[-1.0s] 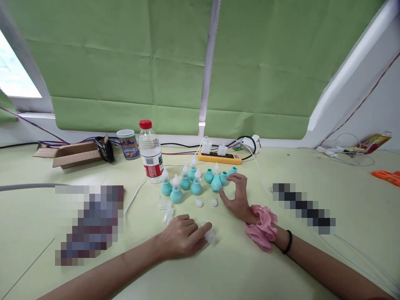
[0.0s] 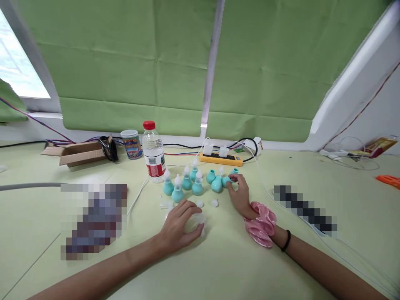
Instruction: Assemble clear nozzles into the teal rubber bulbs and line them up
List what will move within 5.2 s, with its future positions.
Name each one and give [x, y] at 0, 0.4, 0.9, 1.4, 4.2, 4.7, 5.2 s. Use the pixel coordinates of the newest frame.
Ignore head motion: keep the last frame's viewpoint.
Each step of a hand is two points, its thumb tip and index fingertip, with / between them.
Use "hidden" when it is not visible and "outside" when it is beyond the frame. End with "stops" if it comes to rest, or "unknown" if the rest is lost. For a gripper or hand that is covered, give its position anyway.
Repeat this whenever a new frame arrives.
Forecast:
teal rubber bulb: [227, 182] [213, 202] [206, 206] [205, 211] [212, 229] [213, 230] [214, 225]
clear nozzle base: [199, 221] [197, 216] [195, 209] [199, 203] [203, 222] stops
left hand: [200, 221]/[203, 212] [212, 255]/[215, 246] [194, 214]/[198, 205] [198, 206]/[197, 203] unknown
right hand: [229, 181]/[229, 178] [219, 203]/[220, 200] [205, 216]/[207, 199] [205, 218]/[201, 201] [201, 233]/[197, 231] [200, 234]/[197, 232] [202, 230]/[201, 230]

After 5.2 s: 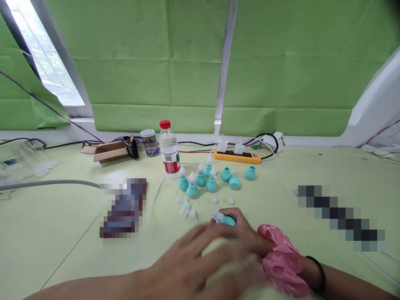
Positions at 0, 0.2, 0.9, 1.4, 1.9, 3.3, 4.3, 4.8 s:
teal rubber bulb: [228, 222] [229, 218] [212, 224] [213, 223] [218, 214] [216, 219] [223, 219] [231, 230]
clear nozzle base: [218, 217] [220, 211] [201, 224] [203, 222] [209, 211] [207, 217] [210, 219] [210, 222]
translucent nozzle tip: [193, 215] [193, 215] [193, 215] [193, 215] [193, 215] [199, 215] [199, 217] [198, 221]
right hand: [216, 226]/[215, 226] [215, 217]/[217, 221] [205, 227]/[200, 220] [205, 224]/[201, 221] [207, 216]/[206, 209] [214, 220]/[212, 216] [213, 233]/[218, 233] [212, 231]/[214, 240]

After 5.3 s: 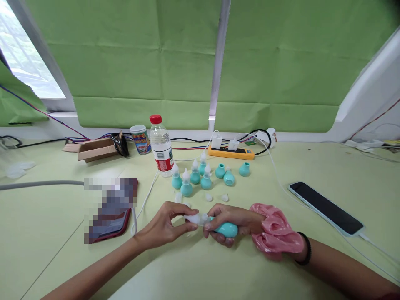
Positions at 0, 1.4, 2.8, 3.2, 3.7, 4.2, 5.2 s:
teal rubber bulb: [227, 229] [213, 164] stops
clear nozzle base: [204, 219] [214, 155] stops
translucent nozzle tip: [194, 219] [214, 151] stops
clear nozzle base: hidden [188, 212] [191, 211] [204, 200] [207, 201] stops
left hand: [196, 226]/[199, 217] [186, 213]/[192, 207] [181, 210]/[190, 208] [186, 214]/[190, 207] [200, 212]/[210, 201] [205, 209]/[211, 198] [199, 204]/[205, 202]
right hand: [205, 228]/[206, 237] [215, 157]/[218, 145] [194, 222]/[190, 198] [203, 207]/[200, 198] [208, 206]/[204, 199] [210, 208]/[208, 195] [208, 209]/[205, 198]

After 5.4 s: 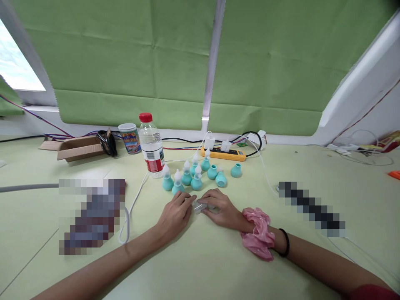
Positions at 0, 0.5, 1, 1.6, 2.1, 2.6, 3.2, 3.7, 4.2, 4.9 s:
left hand: [189, 204]/[197, 197] [192, 207]/[198, 207] [191, 208]/[195, 207] [196, 209]/[199, 208] [196, 210]/[201, 210] [196, 211]/[203, 208] [196, 206]/[200, 203] [202, 209]/[201, 210] [199, 213]/[202, 199] [201, 214]/[201, 208]
right hand: [204, 209]/[197, 205] [201, 220]/[200, 207] [207, 210]/[196, 208] [205, 209]/[197, 207] [205, 207]/[198, 206] [205, 209]/[199, 205] [206, 207]/[201, 207] [208, 205]/[199, 208] [206, 210]/[201, 206] [210, 206]/[207, 188]

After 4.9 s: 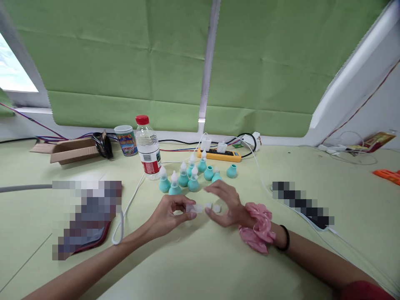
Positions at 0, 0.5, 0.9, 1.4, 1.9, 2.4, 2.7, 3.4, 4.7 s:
teal rubber bulb: [208, 173] [209, 173] [215, 180] [212, 201] [211, 208] [210, 218] [214, 202] [224, 197] [225, 196]
clear nozzle base: [194, 209] [194, 207] [191, 197] [195, 201] [194, 206] [193, 214] [198, 191] [215, 186] [213, 189]
translucent nozzle tip: hidden [208, 206] [208, 206] hidden hidden hidden hidden hidden [204, 177]
left hand: [197, 215]/[197, 208] [197, 216]/[191, 207] [194, 203]/[193, 196] [196, 204]/[197, 197] [197, 211]/[199, 202] [198, 219]/[205, 217] [181, 191]/[188, 187] [207, 214]/[212, 211] [210, 178]/[208, 173]
right hand: [206, 206]/[203, 188] [207, 174]/[212, 170] [211, 186]/[215, 175] [209, 204]/[206, 199] [205, 212]/[204, 209] [200, 234]/[205, 228] [202, 201]/[197, 205] [216, 197]/[214, 199] [209, 197]/[217, 204]

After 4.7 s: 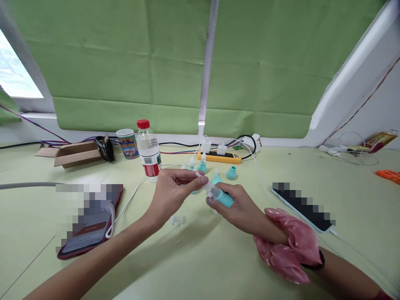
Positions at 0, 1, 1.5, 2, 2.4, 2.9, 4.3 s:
teal rubber bulb: [224, 197] [239, 218] [225, 187] [209, 184] [210, 186] [208, 181] [206, 181]
clear nozzle base: [212, 191] [217, 197] [217, 172] [213, 175] [213, 177] [213, 177] [208, 173]
translucent nozzle tip: [203, 179] [207, 185] [214, 164] [214, 171] [214, 174] [215, 173] [210, 169]
translucent nozzle tip: [215, 211] [215, 211] [215, 211] [215, 211] [215, 211] [215, 211] [190, 218]
left hand: [209, 180]/[207, 176] [211, 185]/[220, 185] [202, 174]/[202, 145] [163, 212]/[171, 206] [164, 215]/[173, 214] [164, 211]/[173, 212] [174, 216]/[177, 212]
right hand: [208, 199]/[216, 206] [220, 208]/[216, 218] [219, 174]/[214, 179] [211, 178]/[210, 176] [212, 180]/[215, 182] [213, 178]/[216, 181] [190, 223]/[185, 217]

